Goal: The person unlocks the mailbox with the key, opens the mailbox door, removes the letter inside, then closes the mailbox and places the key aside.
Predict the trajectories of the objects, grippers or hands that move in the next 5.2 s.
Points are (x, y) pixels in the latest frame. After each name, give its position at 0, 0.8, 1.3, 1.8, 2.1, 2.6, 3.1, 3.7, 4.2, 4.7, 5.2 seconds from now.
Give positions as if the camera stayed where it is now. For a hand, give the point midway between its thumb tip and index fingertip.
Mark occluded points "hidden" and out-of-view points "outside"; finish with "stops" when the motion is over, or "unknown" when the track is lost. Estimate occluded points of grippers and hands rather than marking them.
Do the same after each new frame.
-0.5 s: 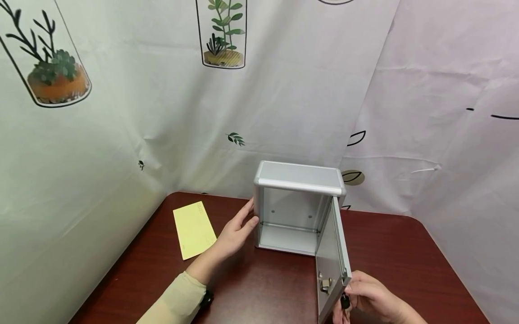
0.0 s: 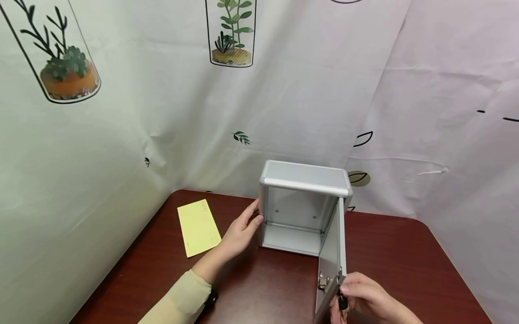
silver mailbox door with red characters: (331, 260) (311, 245) (305, 237) (301, 229) (301, 224) stops
bunch of black-headed keys: (342, 301) (306, 284) (290, 269) (280, 253) (277, 247) (275, 241) (276, 239) stops
right hand: (337, 306) (298, 286) (281, 268) (269, 251) (267, 244) (267, 236) stops

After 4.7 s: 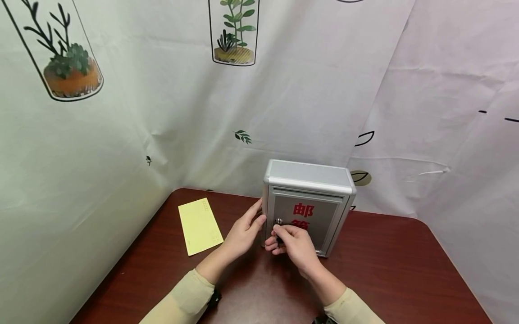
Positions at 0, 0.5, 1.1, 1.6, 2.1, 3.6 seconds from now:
bunch of black-headed keys: (279, 236) (279, 235) (280, 231) (281, 231) (281, 231) (286, 264)
right hand: (268, 234) (267, 233) (271, 235) (274, 232) (274, 233) (279, 270)

